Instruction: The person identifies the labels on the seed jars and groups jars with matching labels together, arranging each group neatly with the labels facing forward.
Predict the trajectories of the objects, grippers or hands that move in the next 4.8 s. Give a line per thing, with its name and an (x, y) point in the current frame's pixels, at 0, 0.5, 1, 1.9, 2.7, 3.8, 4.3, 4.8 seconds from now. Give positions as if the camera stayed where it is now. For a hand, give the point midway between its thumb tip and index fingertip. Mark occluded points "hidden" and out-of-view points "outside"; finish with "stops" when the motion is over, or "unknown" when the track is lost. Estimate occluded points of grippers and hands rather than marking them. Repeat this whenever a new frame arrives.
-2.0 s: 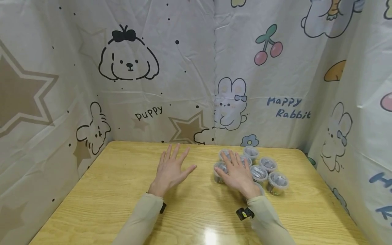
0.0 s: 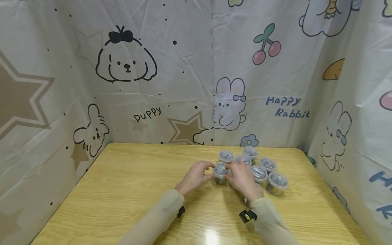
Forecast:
clear lidded seed jar with green label: (220, 173) (220, 173) (219, 173) (213, 169) (203, 162) (198, 159) stops
left hand: (215, 171) (216, 174) (215, 174) (209, 172) (200, 163) (194, 159) stops
right hand: (223, 171) (223, 174) (222, 174) (216, 170) (206, 160) (203, 156) stops

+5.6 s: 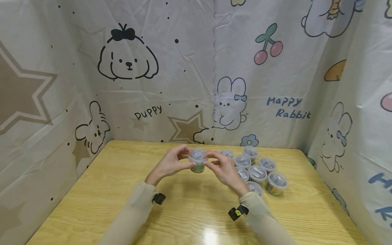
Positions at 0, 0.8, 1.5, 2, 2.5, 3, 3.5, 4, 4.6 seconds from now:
clear lidded seed jar with green label: (198, 161) (197, 161) (196, 157) (194, 158) (195, 160) (194, 160) (193, 158) (190, 160) (184, 159)
left hand: (193, 160) (190, 159) (192, 157) (192, 157) (189, 159) (190, 158) (190, 157) (185, 159) (181, 157)
right hand: (203, 160) (202, 157) (200, 158) (198, 157) (200, 156) (200, 157) (198, 156) (197, 158) (190, 158)

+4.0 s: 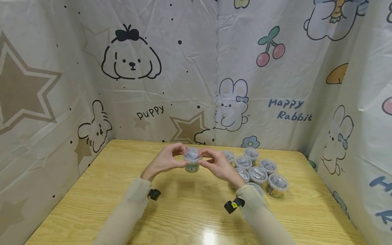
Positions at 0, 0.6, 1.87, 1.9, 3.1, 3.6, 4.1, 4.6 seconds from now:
clear lidded seed jar with green label: (192, 160) (185, 159) (165, 152) (165, 152) (159, 154) stops
left hand: (187, 159) (182, 157) (163, 152) (163, 152) (158, 153) (157, 152) (157, 150) (164, 145)
right hand: (198, 159) (191, 158) (168, 152) (168, 152) (166, 153) (167, 154) (173, 153) (180, 154)

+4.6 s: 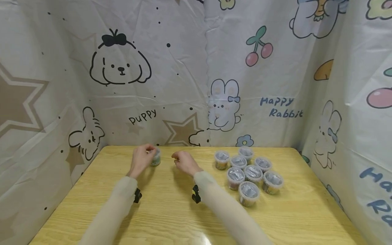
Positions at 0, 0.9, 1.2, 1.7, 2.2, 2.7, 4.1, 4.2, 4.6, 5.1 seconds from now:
left hand: (158, 149) (186, 159) (197, 166) (208, 172) (218, 176) (226, 180) (241, 193) (241, 193) (242, 193) (237, 184)
right hand: (174, 157) (188, 155) (196, 157) (213, 162) (228, 166) (241, 173) (253, 194) (253, 195) (254, 195) (249, 187)

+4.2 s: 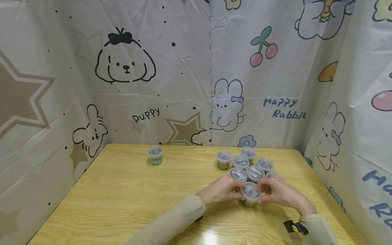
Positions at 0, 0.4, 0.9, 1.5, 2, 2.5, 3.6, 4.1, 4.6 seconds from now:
clear lidded seed jar with orange label: (251, 194) (252, 195) (247, 190) (236, 180) (223, 167) (214, 165) (208, 158) stops
left hand: (244, 193) (244, 192) (239, 184) (228, 173) (217, 165) (209, 162) (203, 156) stops
right hand: (255, 195) (256, 195) (251, 187) (240, 177) (228, 167) (220, 162) (213, 155) (210, 153) (210, 153)

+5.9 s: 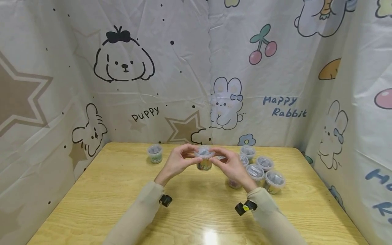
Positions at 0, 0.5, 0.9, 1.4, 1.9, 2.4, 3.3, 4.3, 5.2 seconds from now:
clear lidded seed jar with orange label: (205, 159) (204, 157) (203, 157) (202, 157) (201, 159) (199, 158) (198, 161) (193, 161) (188, 163)
left hand: (200, 155) (200, 153) (199, 153) (197, 154) (196, 155) (196, 155) (194, 157) (190, 156) (182, 159)
right hand: (208, 153) (208, 151) (208, 151) (207, 151) (207, 153) (205, 154) (204, 156) (200, 156) (194, 156)

